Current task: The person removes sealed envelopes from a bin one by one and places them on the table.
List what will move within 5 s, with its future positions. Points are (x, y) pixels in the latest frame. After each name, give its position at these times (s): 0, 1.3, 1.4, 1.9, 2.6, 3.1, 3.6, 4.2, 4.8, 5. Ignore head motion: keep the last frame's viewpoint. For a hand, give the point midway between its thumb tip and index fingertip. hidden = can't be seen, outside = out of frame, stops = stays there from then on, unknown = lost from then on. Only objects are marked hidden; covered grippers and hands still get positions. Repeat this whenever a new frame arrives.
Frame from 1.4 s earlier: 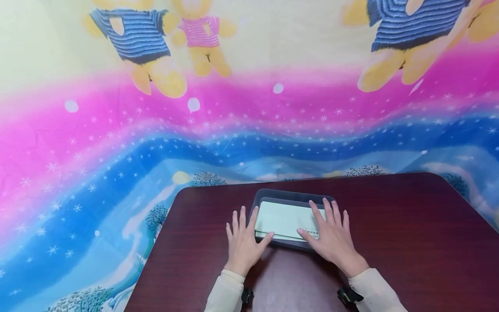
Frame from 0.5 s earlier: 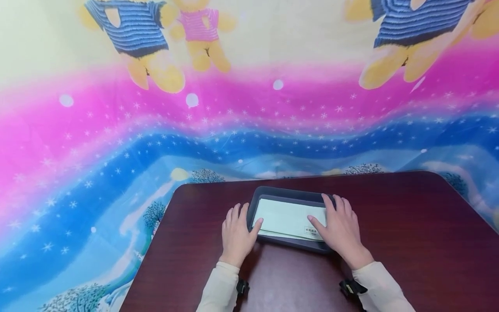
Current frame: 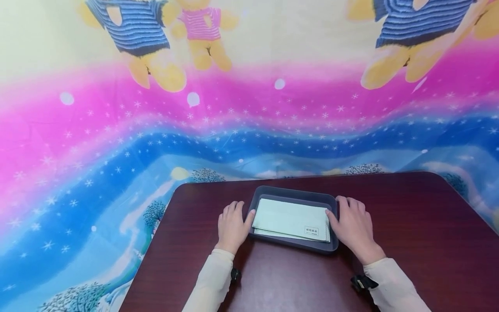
left hand: (251, 207) (251, 216) (250, 216) (250, 219) (249, 226) (249, 228) (249, 228) (249, 225) (250, 216) (253, 214)
right hand: (336, 206) (341, 224) (342, 225) (340, 223) (338, 219) (337, 217) (336, 217) (335, 216) (331, 209) (327, 207)

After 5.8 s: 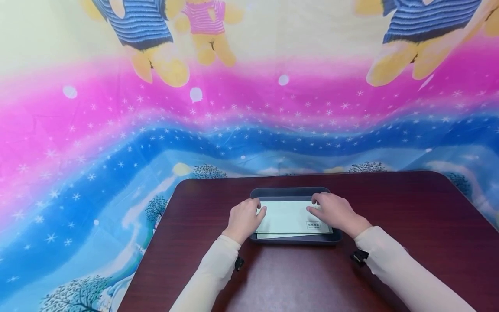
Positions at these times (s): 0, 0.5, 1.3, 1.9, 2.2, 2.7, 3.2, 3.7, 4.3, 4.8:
pale green envelope: (292, 217) (292, 217) (292, 217) (292, 216) (292, 217) (293, 215) (302, 208) (313, 201) (331, 192) (346, 191)
left hand: (266, 209) (270, 210) (275, 214) (275, 217) (274, 217) (276, 215) (278, 213) (282, 210) (286, 209) (291, 210)
right hand: (313, 208) (305, 208) (306, 213) (307, 209) (307, 205) (308, 201) (317, 195) (331, 189) (355, 185) (371, 185)

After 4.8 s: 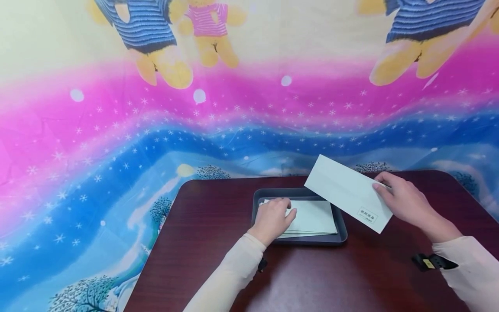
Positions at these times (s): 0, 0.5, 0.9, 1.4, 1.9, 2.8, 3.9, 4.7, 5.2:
pale green envelope: (350, 192) (363, 190) (370, 195) (371, 206) (374, 210) (377, 220) (378, 226) stops
left hand: (295, 210) (304, 213) (306, 215) (315, 219) (322, 221) (330, 224) (338, 231) (335, 231) (331, 225)
right hand: (376, 185) (393, 186) (400, 192) (400, 204) (405, 211) (411, 234) (410, 242) (387, 227) (374, 223)

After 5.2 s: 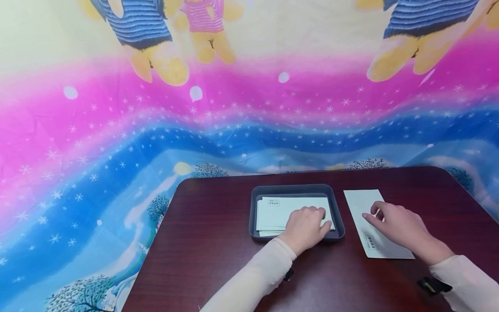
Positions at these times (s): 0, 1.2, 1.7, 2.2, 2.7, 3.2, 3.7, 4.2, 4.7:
left hand: (329, 222) (312, 218) (306, 215) (298, 214) (292, 210) (287, 206) stops
right hand: (371, 219) (346, 218) (338, 219) (330, 219) (321, 218) (315, 217) (312, 217) stops

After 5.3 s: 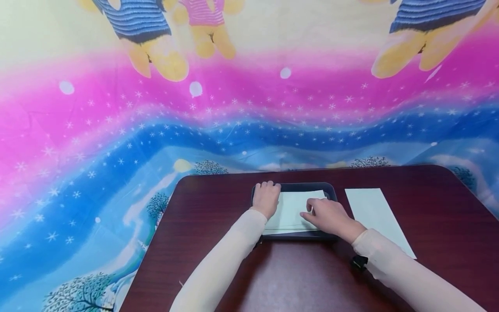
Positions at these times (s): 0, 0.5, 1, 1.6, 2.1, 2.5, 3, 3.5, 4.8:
pale green envelope: (294, 210) (294, 206) (291, 202) (289, 194) (285, 185) (281, 185) (274, 183) (266, 183) (243, 190)
left hand: (282, 195) (279, 193) (277, 191) (276, 185) (268, 180) (263, 179) (253, 180) (246, 183) (223, 192)
right hand: (308, 216) (305, 216) (304, 214) (304, 214) (303, 211) (299, 210) (295, 209) (293, 208) (282, 212)

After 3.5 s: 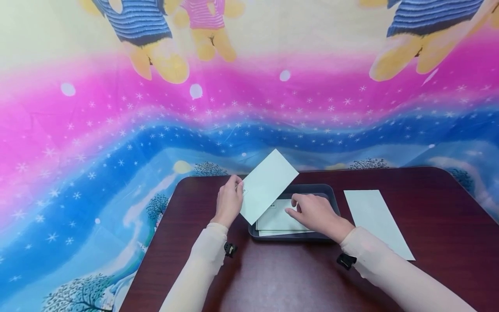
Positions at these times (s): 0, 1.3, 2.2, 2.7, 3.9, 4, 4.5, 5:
pale green envelope: (265, 185) (243, 192) (230, 199) (226, 205) (224, 214) stops
left hand: (245, 184) (223, 193) (210, 202) (208, 208) (206, 225) stops
right hand: (292, 209) (281, 213) (273, 216) (270, 218) (266, 220) (266, 220) (263, 221) (259, 221)

